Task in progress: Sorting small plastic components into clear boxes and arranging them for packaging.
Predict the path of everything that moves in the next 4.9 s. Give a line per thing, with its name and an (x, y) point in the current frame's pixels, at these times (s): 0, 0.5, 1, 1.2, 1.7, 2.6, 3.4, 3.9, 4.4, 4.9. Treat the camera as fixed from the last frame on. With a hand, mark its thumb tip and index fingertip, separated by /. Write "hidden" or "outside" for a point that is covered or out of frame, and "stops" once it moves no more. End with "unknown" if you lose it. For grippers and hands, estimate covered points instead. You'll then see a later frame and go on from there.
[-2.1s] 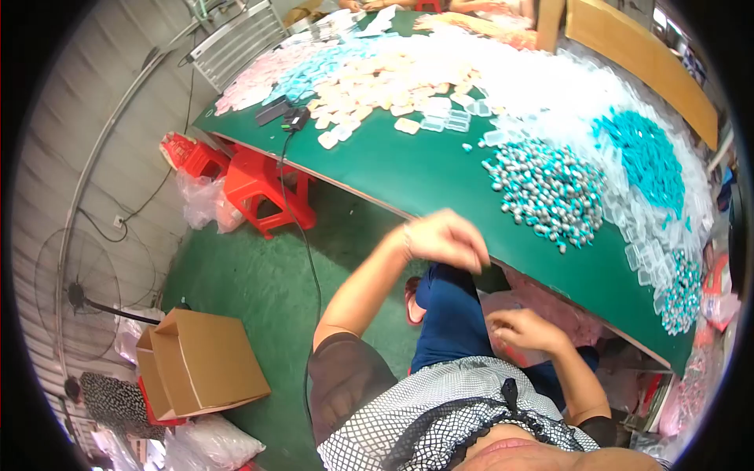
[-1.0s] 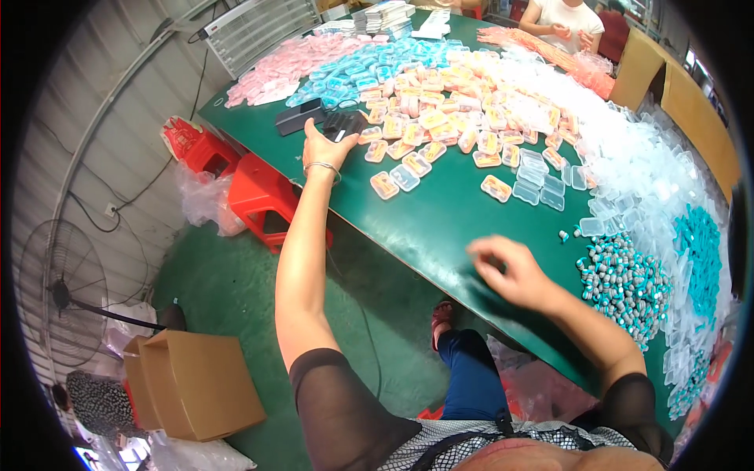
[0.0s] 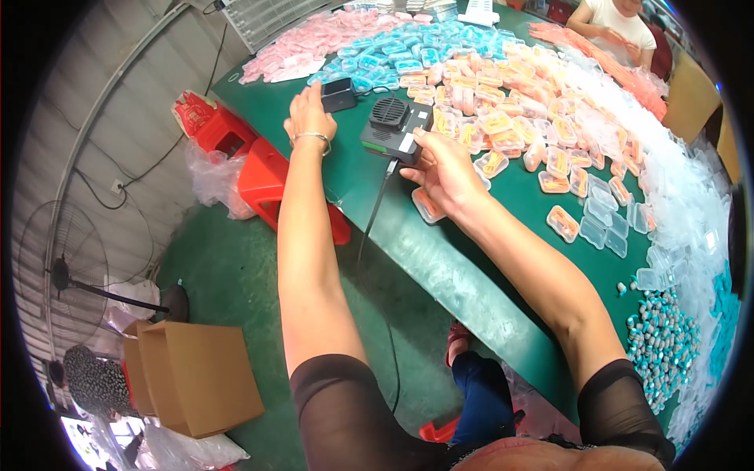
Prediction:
black electronic device with fan: (395, 127) (400, 120) (396, 134) (468, 181) (588, 367) (577, 353) (598, 372) (585, 344) (573, 340) (573, 340)
dark rectangular power bank: (333, 97) (333, 94) (327, 123) (356, 125) (550, 264) (543, 262) (574, 253) (574, 253) (556, 237) (535, 192)
left hand: (324, 114)/(317, 82) (341, 108)/(340, 72) (324, 123)/(328, 102) (346, 140)/(355, 99) (567, 249)/(573, 246) (537, 251)/(558, 247) (600, 337)/(630, 315) (577, 351)/(591, 315) (579, 266)/(527, 218) (563, 221)/(517, 171)
right hand: (419, 129)/(410, 134) (416, 126)/(409, 131) (416, 140)/(401, 139) (476, 189)/(452, 172) (585, 358)/(576, 345) (576, 349)/(574, 334) (576, 371)/(603, 337) (624, 432)/(635, 424) (620, 431)/(628, 426) (621, 434)/(630, 428)

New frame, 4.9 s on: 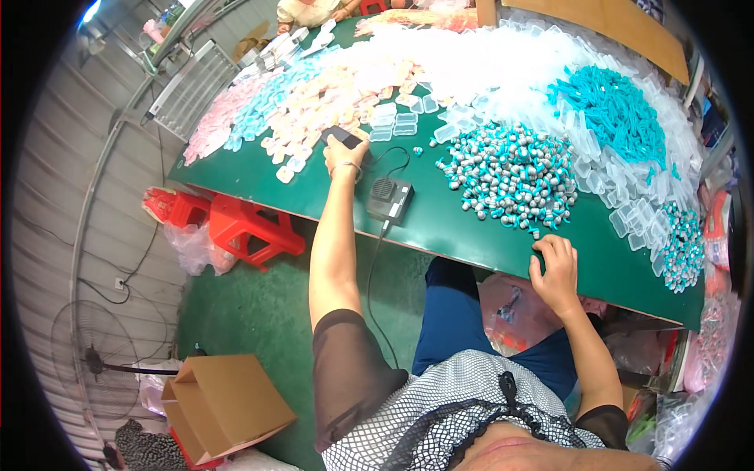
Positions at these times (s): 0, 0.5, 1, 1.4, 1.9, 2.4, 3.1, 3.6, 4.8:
black electronic device with fan: (390, 199) (390, 199) (368, 189) (361, 176) stops
clear hinged plastic box: hidden hidden hidden hidden hidden hidden (577, 245) (552, 266) (466, 234)
left hand: (369, 144)/(331, 136) (362, 139)/(319, 126) (372, 202)/(352, 158) (372, 183)/(347, 141) (488, 221)/(485, 201) (489, 228)/(490, 217) (561, 268)/(560, 242) (541, 288)/(543, 280) (459, 257)/(458, 238)
right hand: (536, 261)/(539, 249) (535, 260)/(538, 247) (531, 258)/(535, 245) (529, 257)/(533, 248) (532, 265)/(531, 259) (608, 203)/(615, 184) (593, 243)/(587, 239) (564, 255)/(567, 249) (613, 223)/(621, 206)

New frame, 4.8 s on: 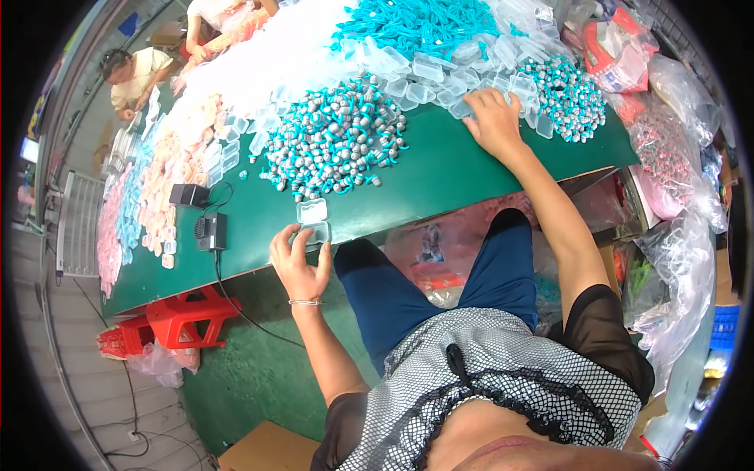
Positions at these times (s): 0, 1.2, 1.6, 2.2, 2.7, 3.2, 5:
clear hinged plastic box: (313, 223) (313, 221) (307, 224) (297, 226) stops
clear hinged plastic box: (464, 108) (367, 218) (346, 222) (328, 222) stops
clear hinged plastic box: hidden (486, 134) (486, 134) (486, 134) (476, 142) (438, 177) (352, 212)
left hand: (324, 246)/(310, 231) (374, 247)/(370, 229) (358, 245)/(347, 231) (330, 245)/(316, 225) (326, 246)/(314, 226) (335, 247)/(325, 226) (466, 170)/(469, 144)
right hand: (469, 118)/(467, 97) (372, 195)/(376, 187) (377, 233)/(370, 208) (369, 231)/(362, 210) (486, 163)/(486, 152) (469, 188)/(454, 172) (482, 166)/(481, 163)

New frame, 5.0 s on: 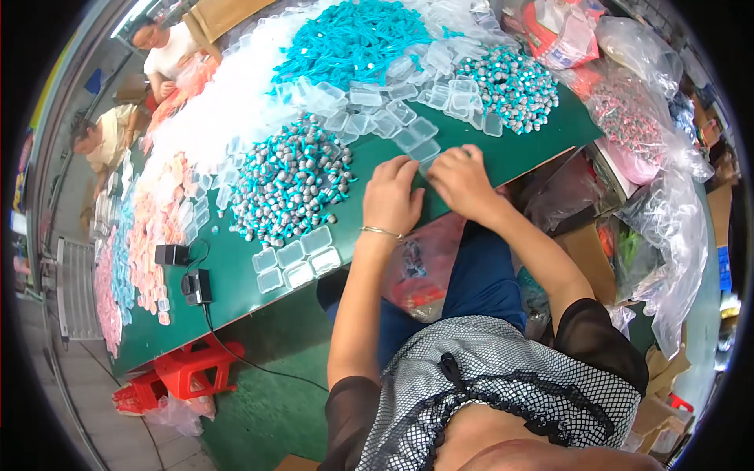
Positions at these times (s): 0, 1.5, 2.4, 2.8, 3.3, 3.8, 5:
clear hinged plastic box: (425, 157) (387, 192) (400, 197) (392, 192) (347, 232) (339, 237) (339, 241)
clear hinged plastic box: hidden (445, 163) (436, 173) (426, 175) (378, 213) (373, 222) (366, 225)
clear hinged plastic box: hidden hidden (479, 149) (450, 168) (395, 209) (388, 206) (398, 207)
clear hinged plastic box: (415, 134) (415, 134) (415, 134) (415, 134) (415, 134) (415, 134) (403, 146)
left hand: (418, 189)/(415, 163) (434, 180)/(439, 160) (423, 215)/(420, 192) (418, 209)/(425, 190) (374, 248)/(377, 233) (369, 256)/(368, 229) (412, 156)/(394, 137)
right hand: (436, 180)/(434, 177) (450, 160)/(447, 153) (492, 155)/(485, 143) (462, 177)/(445, 161) (409, 214)/(393, 204) (404, 210)/(394, 199) (418, 146)/(407, 151)

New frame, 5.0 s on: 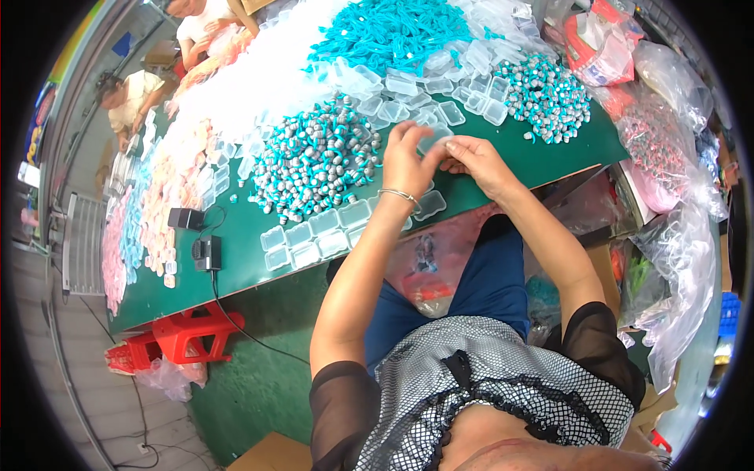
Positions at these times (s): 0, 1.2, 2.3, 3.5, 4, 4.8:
clear hinged plastic box: (434, 139) (458, 175) (448, 179) hidden hidden (450, 188)
clear hinged plastic box: hidden (489, 144) (480, 169) (480, 170) (481, 170) hidden
clear hinged plastic box: hidden hidden (494, 111) (519, 163) (516, 158) (511, 163)
left hand: (441, 149)/(426, 128) (462, 195)/(460, 192) (483, 200)/(481, 177) (477, 200)/(479, 182) (480, 201)/(480, 184) (507, 188)/(501, 159)
right hand: (448, 141)/(437, 144) (504, 155)/(497, 148) (493, 127)/(488, 108) (526, 148)/(516, 136) (528, 160)/(533, 153) (472, 101)/(473, 98)

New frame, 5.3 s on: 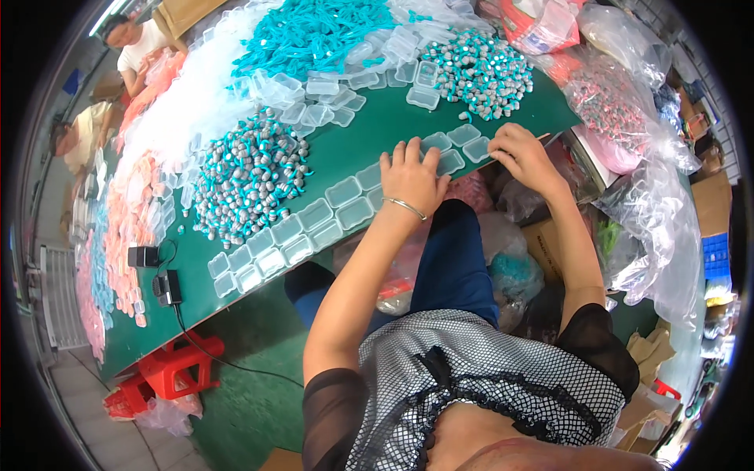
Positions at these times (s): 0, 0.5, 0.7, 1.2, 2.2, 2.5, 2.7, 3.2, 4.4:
clear hinged plastic box: (424, 86) (424, 86) (423, 84) (412, 106) (445, 147) (468, 150) (479, 145) (500, 138) (485, 137)
left hand: (444, 177)/(434, 150) (444, 182)/(432, 151) (450, 184)/(436, 153) (393, 109)/(387, 110) (436, 133)/(445, 131) (465, 132)/(474, 134) (480, 129)/(486, 132) (468, 167)/(458, 128) (460, 176)/(455, 143)
right hand: (496, 154)/(497, 150) (456, 123)/(456, 112) (428, 107)/(430, 99) (436, 114)/(436, 110) (467, 164)/(455, 149) (486, 158)/(482, 147) (494, 158)/(491, 149) (517, 157)/(516, 150) (494, 151)/(490, 143)

